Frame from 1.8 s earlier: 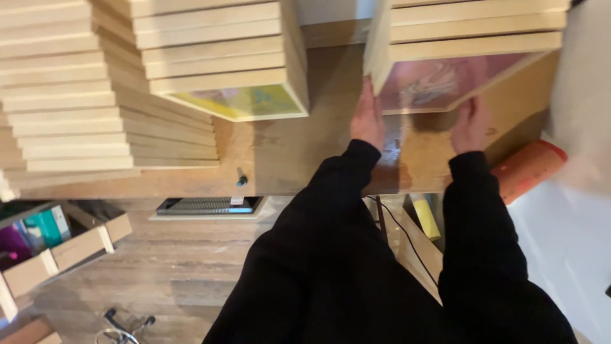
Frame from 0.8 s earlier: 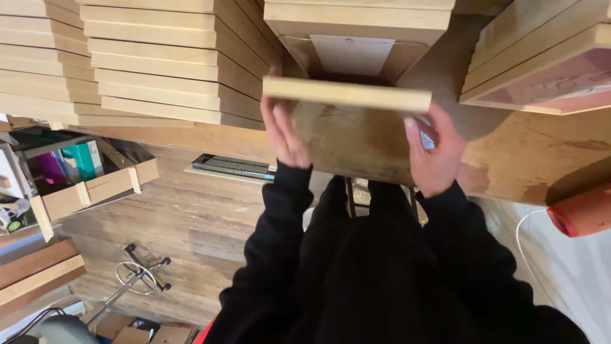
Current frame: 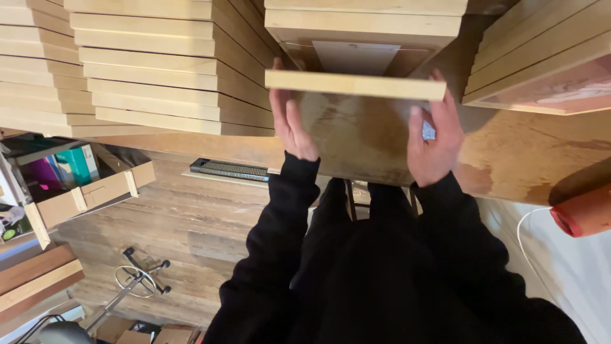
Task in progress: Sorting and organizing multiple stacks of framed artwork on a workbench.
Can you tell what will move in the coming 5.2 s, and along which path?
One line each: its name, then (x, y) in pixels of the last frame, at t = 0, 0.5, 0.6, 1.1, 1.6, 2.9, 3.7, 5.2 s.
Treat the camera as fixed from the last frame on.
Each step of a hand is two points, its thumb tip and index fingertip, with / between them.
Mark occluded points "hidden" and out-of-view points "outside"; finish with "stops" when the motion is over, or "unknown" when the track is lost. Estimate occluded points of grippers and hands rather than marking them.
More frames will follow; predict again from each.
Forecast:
wooden frame with yellow artwork: (355, 86) (355, 72) (352, 87) (351, 119) (326, 115) (580, 113) (572, 104) (561, 108)
wooden frame with brown paper backing: (358, 50) (358, 44) (355, 66) (356, 91) (333, 96) outside outside hidden
wooden frame with purple artwork: hidden (361, 34) (361, 34) (361, 34) (361, 34) (361, 34) (361, 34) (350, 82)
left hand: (286, 103)/(271, 69) (293, 85)/(277, 59) (289, 96)/(282, 72) (301, 113)/(296, 96) (297, 107)/(301, 84) (495, 119)/(510, 84) (494, 113)/(507, 75) (279, 147)/(272, 96)
right hand: (417, 110)/(428, 80) (405, 104)/(430, 67) (409, 110)/(422, 87) (414, 122)/(426, 95) (406, 121)/(421, 85) outside outside (417, 123)/(427, 99)

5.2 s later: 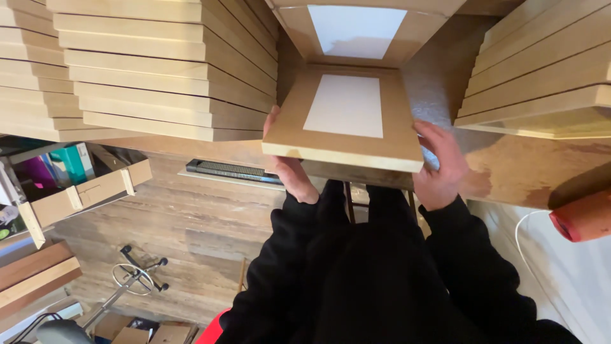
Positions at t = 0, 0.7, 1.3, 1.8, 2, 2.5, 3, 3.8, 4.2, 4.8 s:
wooden frame with purple artwork: (346, 110) (343, 122) (344, 139) (344, 159) (351, 160) (350, 147) (327, 172) stops
small dark teal stamp: hidden hidden (424, 184) hidden hidden hidden (374, 207) (383, 202) (385, 217) (398, 227)
small black stamp cap: hidden hidden hidden hidden hidden hidden (317, 217) (309, 224) (300, 225) (289, 217)
left hand: (276, 170)/(270, 117) (287, 152)/(273, 121) (289, 170)/(277, 141) (290, 200)/(282, 178) (297, 204)/(293, 186) (316, 185)/(300, 174) (333, 213)/(317, 189) (315, 233)/(307, 217) (307, 233)/(297, 217) (296, 226)/(287, 210)
right hand: (411, 145)/(420, 123) (308, 171)/(298, 155) (432, 178)/(414, 169) (409, 200)/(397, 188) (402, 209)/(395, 199) (373, 199)/(382, 191) (364, 213)/(364, 201) (392, 207)/(371, 201) (390, 220)/(366, 208) (405, 224)/(383, 231)

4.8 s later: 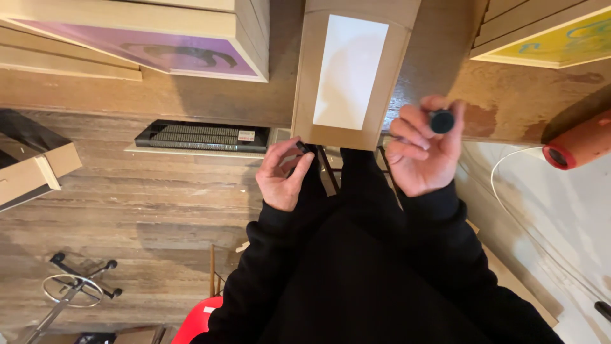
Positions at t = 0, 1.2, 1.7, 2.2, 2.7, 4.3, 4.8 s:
small dark teal stamp: (440, 121) (459, 84) (363, 28) (362, 29) (394, 65) hidden hidden
small black stamp cap: (302, 147) (304, 152) (294, 167) (295, 169) (320, 133) hidden hidden
left hand: (311, 157)/(298, 138) (310, 160)/(300, 144) (299, 175)/(288, 163) (302, 176)/(292, 162) (324, 146)/(315, 128) unknown
right hand: (458, 104)/(438, 112) (462, 88)/(461, 73) (361, 37)/(364, 25) (360, 36)/(364, 25) (390, 78)/(396, 60) unknown

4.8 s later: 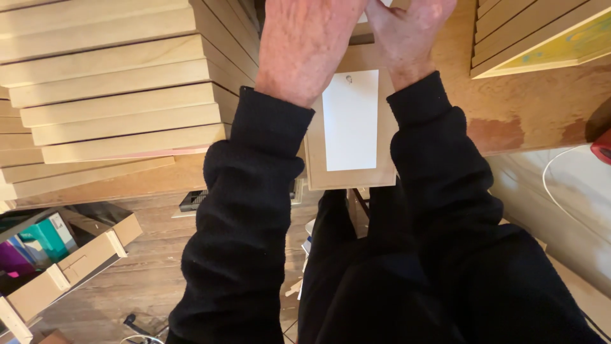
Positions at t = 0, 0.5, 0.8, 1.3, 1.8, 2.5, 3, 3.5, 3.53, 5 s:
wooden frame with purple artwork: (350, 118) (350, 118) (350, 118) (350, 118) (350, 118) (362, 127) (371, 60) (352, 14) (347, 12) (540, 72)
wooden frame with brown backing and white label: hidden (356, 27) (356, 27) (356, 27) (356, 27) (356, 27) (356, 27) outside outside outside
small dark teal stamp: hidden (408, 43) (382, 131) (322, 199) (292, 169) stops
small black stamp cap: hidden hidden (350, 137) (311, 204) hidden hidden hidden hidden hidden hidden

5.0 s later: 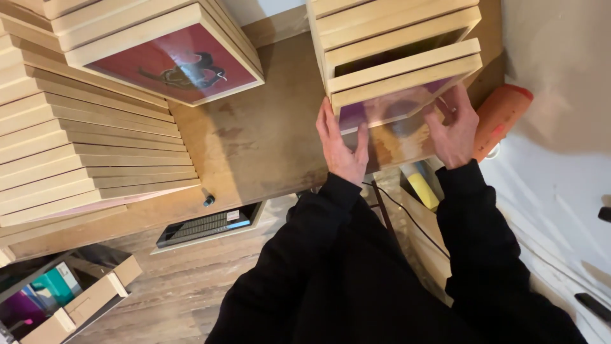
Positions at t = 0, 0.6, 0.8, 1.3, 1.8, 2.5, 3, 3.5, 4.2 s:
wooden frame with purple artwork: (401, 100) (417, 90) (416, 87) (414, 99) stops
wooden frame with brown backing and white label: (404, 66) (407, 54) (393, 57) (336, 73) (336, 73) hidden hidden hidden hidden
wooden frame with red artwork: (172, 65) (172, 65) (172, 65) (159, 83) (169, 147) (243, 151) (219, 165) stops
small dark teal stamp: (208, 199) (208, 199) (208, 199) (208, 199) (208, 199) (208, 199) (208, 199) (235, 210) (267, 179)
small black stamp cap: hidden hidden hidden hidden hidden hidden hidden (209, 236) (176, 234)
left hand: (363, 126)/(325, 100) (367, 120)/(325, 95) (356, 123)/(312, 98) (105, 89)/(94, 75) (143, 184)/(148, 160) (253, 199)/(226, 195) (216, 211)/(193, 211) (217, 231)/(202, 216) (186, 240)/(169, 228)
right hand: (426, 106)/(443, 76) (426, 99)/(441, 76) (428, 108)/(448, 75) (213, 77)/(205, 34) (246, 145)/(250, 120) (296, 185)/(300, 169) (258, 205)/(258, 188) (210, 226)/(210, 213) (246, 193)/(234, 187)

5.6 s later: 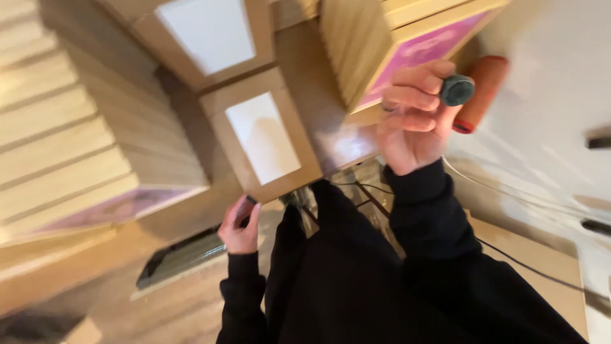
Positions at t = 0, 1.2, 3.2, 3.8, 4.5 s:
small dark teal stamp: (456, 91) (249, 89) (232, 11) (254, 175) (233, 216)
small black stamp cap: (251, 201) (259, 218) hidden (235, 183) hidden
left hand: (257, 209)/(245, 197) (266, 223)/(254, 213) unknown
right hand: (454, 96)/(442, 84) (238, 93)/(238, 85) (214, 12)/(220, 1) (243, 184)/(235, 171) (257, 213)/(255, 189)

